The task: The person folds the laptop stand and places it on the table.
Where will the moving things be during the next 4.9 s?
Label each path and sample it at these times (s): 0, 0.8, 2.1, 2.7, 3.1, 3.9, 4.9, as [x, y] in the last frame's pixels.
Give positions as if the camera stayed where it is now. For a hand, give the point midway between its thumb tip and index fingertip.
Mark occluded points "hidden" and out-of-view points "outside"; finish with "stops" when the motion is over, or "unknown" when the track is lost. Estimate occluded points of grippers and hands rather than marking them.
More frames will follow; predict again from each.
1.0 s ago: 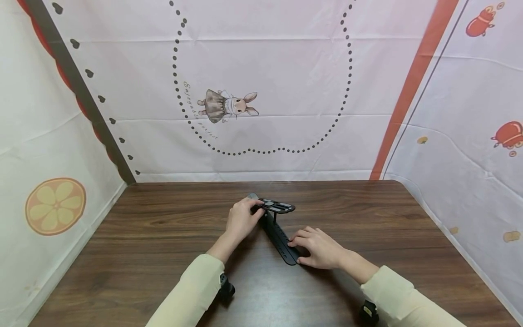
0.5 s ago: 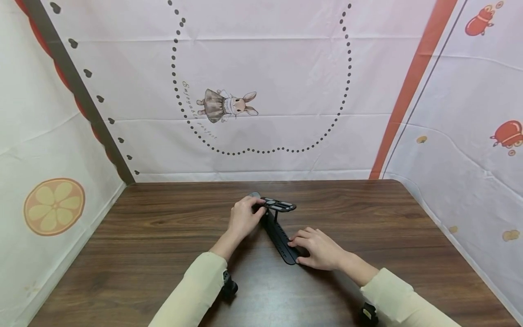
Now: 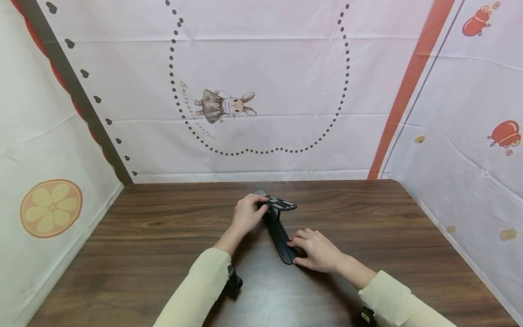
black folding laptop stand: [276, 225] [272, 226] [264, 224] stops
left hand: [265, 203] [262, 202] [256, 198] [255, 199] [255, 199] [254, 209] [256, 210]
right hand: [288, 255] [278, 257] [266, 254] [266, 253] [269, 238] [270, 213] [266, 211]

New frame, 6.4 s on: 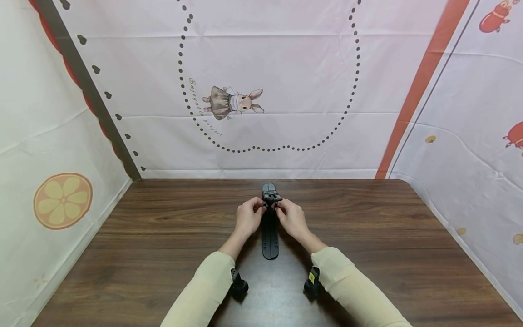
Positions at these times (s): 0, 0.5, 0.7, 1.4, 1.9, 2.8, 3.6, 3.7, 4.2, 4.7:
left hand: [261, 207] [261, 207] [262, 206] [263, 203] [263, 201] stops
right hand: [272, 208] [271, 207] [271, 206] [273, 205] [274, 202] [276, 200] [276, 197] [275, 196] [273, 195] [272, 199]

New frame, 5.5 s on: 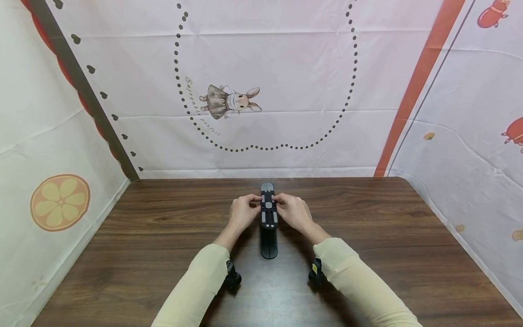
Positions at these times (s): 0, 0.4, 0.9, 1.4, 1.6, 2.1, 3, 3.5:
left hand: [259, 202] [259, 205] [259, 207] [258, 209] [258, 209] [258, 211] stops
right hand: [271, 203] [271, 206] [271, 208] [271, 210] [271, 210] [271, 211] [272, 214] [270, 216]

